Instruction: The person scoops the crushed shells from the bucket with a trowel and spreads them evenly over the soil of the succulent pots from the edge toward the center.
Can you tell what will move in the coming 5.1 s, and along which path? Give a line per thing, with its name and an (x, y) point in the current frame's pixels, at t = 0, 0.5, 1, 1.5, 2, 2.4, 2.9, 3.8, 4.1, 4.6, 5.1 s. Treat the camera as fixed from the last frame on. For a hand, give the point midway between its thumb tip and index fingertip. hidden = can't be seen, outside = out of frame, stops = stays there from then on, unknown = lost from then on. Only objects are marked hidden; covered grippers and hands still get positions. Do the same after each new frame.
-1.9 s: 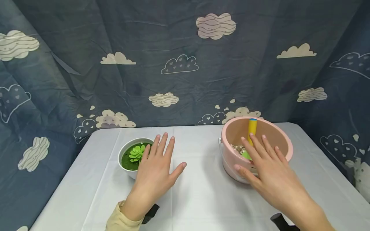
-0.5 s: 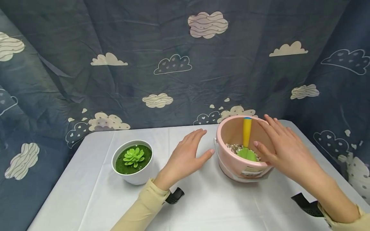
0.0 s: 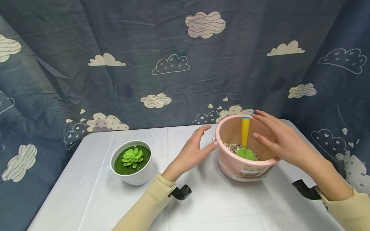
green trowel with yellow handle: (245, 142) (245, 142) (241, 141) (244, 143) (248, 128) (246, 123) (244, 125) (252, 139) (252, 141) (248, 141) (245, 142)
left hand: (219, 133) (230, 133) (230, 131) (229, 130) (229, 131) (229, 134) stops
right hand: (255, 126) (248, 122) (244, 122) (247, 126) (259, 113) (260, 111) (256, 116) (254, 125) (252, 126) (249, 126) (248, 125)

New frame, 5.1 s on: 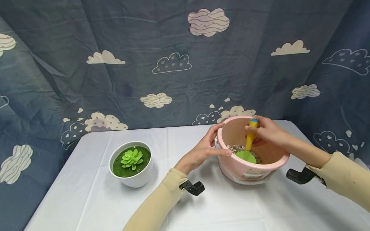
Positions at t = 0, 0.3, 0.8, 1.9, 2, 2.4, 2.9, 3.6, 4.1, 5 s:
green trowel with yellow handle: (249, 144) (246, 142) (247, 141) (262, 145) (262, 145) (265, 146) (269, 144) (276, 141) (277, 141) (267, 137)
left hand: (231, 137) (231, 136) (231, 136) (231, 137) (231, 136) (231, 137) (231, 136) (231, 136) (231, 136) (219, 140)
right hand: (251, 127) (250, 125) (253, 122) (278, 126) (279, 126) (283, 127) (292, 127) (305, 127) (307, 128) (298, 125)

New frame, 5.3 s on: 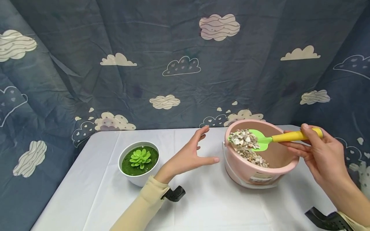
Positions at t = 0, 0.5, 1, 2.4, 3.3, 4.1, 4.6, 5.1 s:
green trowel with yellow handle: (272, 139) (257, 138) (245, 135) (222, 134) (211, 138) (187, 143) (176, 143) (167, 145)
left hand: (219, 140) (207, 140) (195, 142) (150, 148) (137, 157) stops
right hand: (305, 127) (289, 124) (275, 121) (248, 120) (237, 124) (213, 126) (200, 128) (190, 129)

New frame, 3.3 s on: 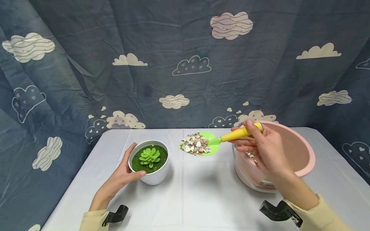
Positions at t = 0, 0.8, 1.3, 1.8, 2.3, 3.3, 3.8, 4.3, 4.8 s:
green trowel with yellow handle: (221, 139) (196, 144) (185, 143) (176, 145) (172, 146) (169, 145) stops
right hand: (248, 125) (223, 127) (210, 128) (199, 129) (193, 131) (189, 130) (188, 130) stops

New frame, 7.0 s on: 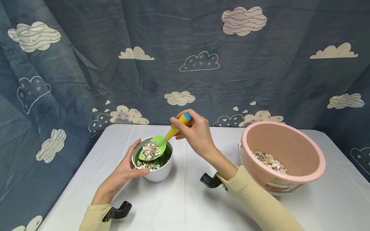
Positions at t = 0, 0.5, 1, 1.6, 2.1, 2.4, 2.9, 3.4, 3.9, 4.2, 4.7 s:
right hand: (179, 121) (177, 119) (181, 116) (179, 114) (178, 114) (176, 114) (179, 113) (179, 115) (184, 113) stops

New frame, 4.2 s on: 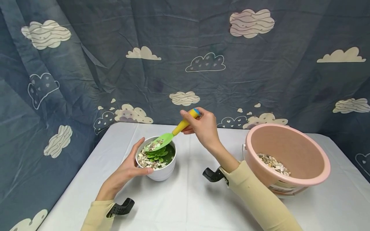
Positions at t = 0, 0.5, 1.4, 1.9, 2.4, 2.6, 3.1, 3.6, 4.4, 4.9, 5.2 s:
green trowel with yellow handle: (173, 133) (173, 134) (174, 136) (177, 137) (178, 134) (178, 133) (192, 133) (215, 129) (266, 125) (289, 130) (306, 131)
left hand: (155, 152) (155, 152) (155, 153) (155, 153) (155, 153) (155, 153) (155, 153) (155, 153) (150, 152) (141, 143) (152, 133)
right hand: (189, 114) (189, 116) (196, 118) (200, 121) (202, 119) (205, 120) (222, 120) (249, 120) (307, 118) (331, 123) (351, 124)

